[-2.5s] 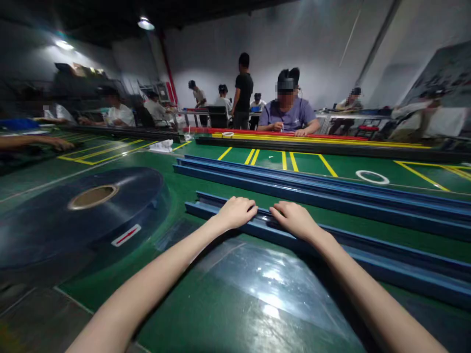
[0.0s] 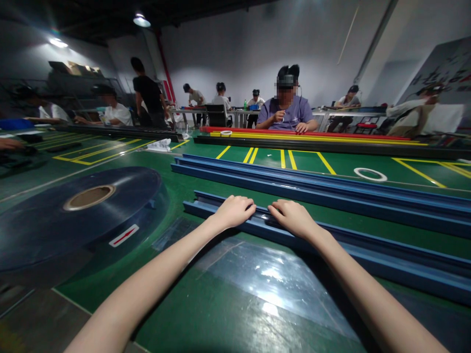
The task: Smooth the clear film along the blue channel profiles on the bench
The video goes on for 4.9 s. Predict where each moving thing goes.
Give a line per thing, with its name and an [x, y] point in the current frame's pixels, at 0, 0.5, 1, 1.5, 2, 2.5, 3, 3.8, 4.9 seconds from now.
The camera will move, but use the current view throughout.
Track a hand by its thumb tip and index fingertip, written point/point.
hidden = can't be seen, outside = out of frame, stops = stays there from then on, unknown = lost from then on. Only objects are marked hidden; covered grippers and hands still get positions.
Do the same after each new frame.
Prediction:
blue channel profile: [302, 237] [307, 238] [338, 247] [350, 250] [345, 247] [332, 230] [317, 218] [310, 209] [301, 196]
left hand: [255, 206]/[251, 211] [256, 209]/[255, 208] [273, 216]/[276, 211] [359, 252]/[341, 226] [342, 255]/[322, 222] [296, 227]/[288, 204] [259, 204]/[257, 189] [258, 198]/[258, 180] [256, 188]/[255, 174]
right hand: [269, 207]/[273, 216] [271, 207]/[274, 214] [300, 222]/[295, 220] [358, 237]/[348, 232] [372, 236]/[362, 234] [369, 246]/[364, 224] [391, 247]/[391, 225] [373, 226]/[380, 207] [355, 209]/[360, 194]

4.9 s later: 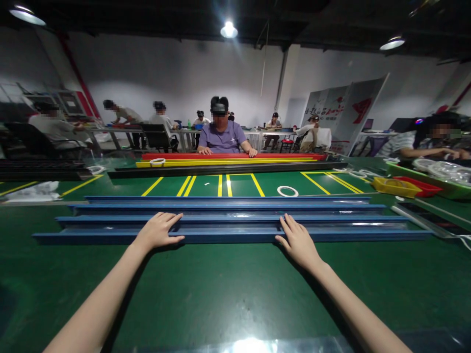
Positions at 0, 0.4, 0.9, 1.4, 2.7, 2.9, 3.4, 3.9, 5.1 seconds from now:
blue channel profile: [230, 203] [230, 203] [235, 204] [240, 206] [242, 203] [243, 217] [242, 243] [234, 252] [204, 251]
left hand: [183, 236]/[184, 217] [182, 235]/[188, 215] [221, 204]/[221, 193] [231, 203]/[224, 194] [225, 209]/[220, 191] [220, 226]/[216, 205] [220, 259]/[215, 233] [213, 266]/[209, 241] [248, 251]/[242, 244]
right hand: [277, 236]/[279, 219] [276, 234]/[277, 218] [263, 203]/[264, 195] [255, 202]/[259, 196] [263, 210]/[271, 192] [263, 228]/[272, 208] [264, 261]/[272, 235] [257, 269]/[266, 243] [283, 244]/[280, 242]

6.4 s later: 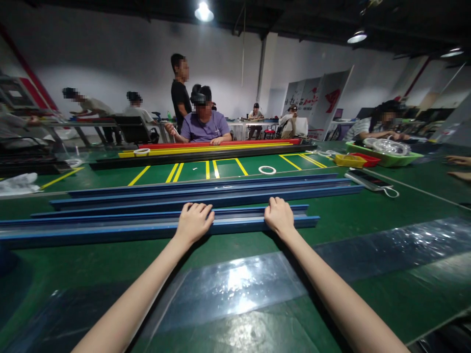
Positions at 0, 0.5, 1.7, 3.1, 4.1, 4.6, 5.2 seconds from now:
clear film strip: [237, 284] [237, 284] [236, 283] [234, 231] [195, 218] [188, 217] [180, 219]
left hand: [213, 213]/[214, 208] [237, 219]/[235, 209] [239, 220]/[239, 211] [220, 232]/[215, 233] [167, 194]/[158, 198] [153, 195]/[145, 201] [210, 204]/[208, 201]
right hand: [270, 207]/[270, 207] [265, 210]/[264, 212] [269, 276]/[263, 257] [273, 224]/[264, 222] [252, 226]/[248, 208] [252, 224]/[254, 208] [247, 232]/[244, 215]

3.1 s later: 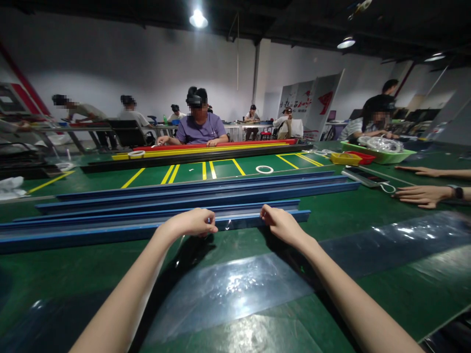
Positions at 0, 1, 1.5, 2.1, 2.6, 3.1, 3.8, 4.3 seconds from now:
clear film strip: [232, 230] [190, 218] [183, 217] [175, 219] stops
left hand: [217, 230]/[212, 232] [161, 192]/[151, 198] [146, 194]/[138, 202] [207, 203]/[204, 200] [219, 220]/[218, 205] [218, 212]/[217, 202] [195, 217]/[195, 207] [228, 217]/[226, 204]
right hand: [272, 222]/[263, 220] [250, 224]/[246, 206] [250, 222]/[252, 206] [245, 230]/[242, 214] [261, 211]/[260, 205] [246, 229]/[245, 213] [266, 207]/[268, 210] [249, 224]/[247, 213]

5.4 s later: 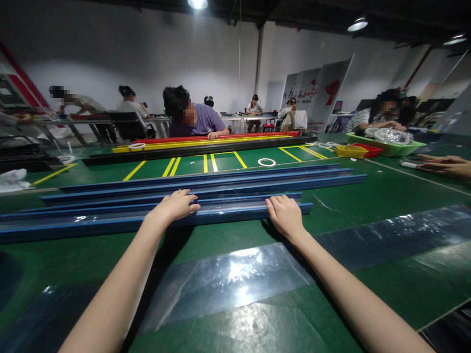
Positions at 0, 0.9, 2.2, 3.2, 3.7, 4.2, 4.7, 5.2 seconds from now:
left hand: [200, 206]/[198, 197] [212, 209]/[210, 198] [240, 218]/[246, 208] [239, 218]/[244, 208] [239, 219]/[243, 207] [242, 220]/[247, 210] [242, 219]/[247, 210] [254, 218]/[254, 205]
right hand: [267, 201]/[270, 208] [262, 205]/[261, 205] [313, 197]/[309, 203] [321, 187]/[306, 199] [306, 188]/[295, 203] [294, 197]/[293, 205] [291, 198]/[299, 205] [291, 200]/[295, 205]

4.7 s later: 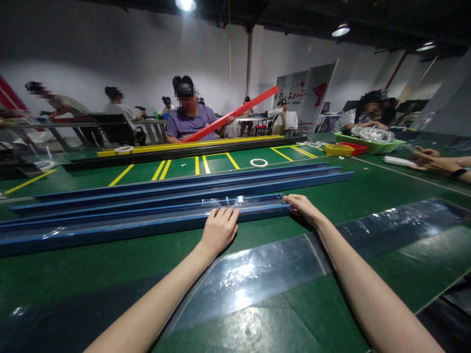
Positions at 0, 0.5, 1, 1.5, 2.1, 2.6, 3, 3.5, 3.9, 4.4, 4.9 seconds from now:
left hand: [234, 221]/[239, 211] [246, 220]/[246, 207] [253, 216]/[259, 206] [252, 215]/[253, 210] [247, 212]/[242, 215] [245, 216]/[242, 214] stops

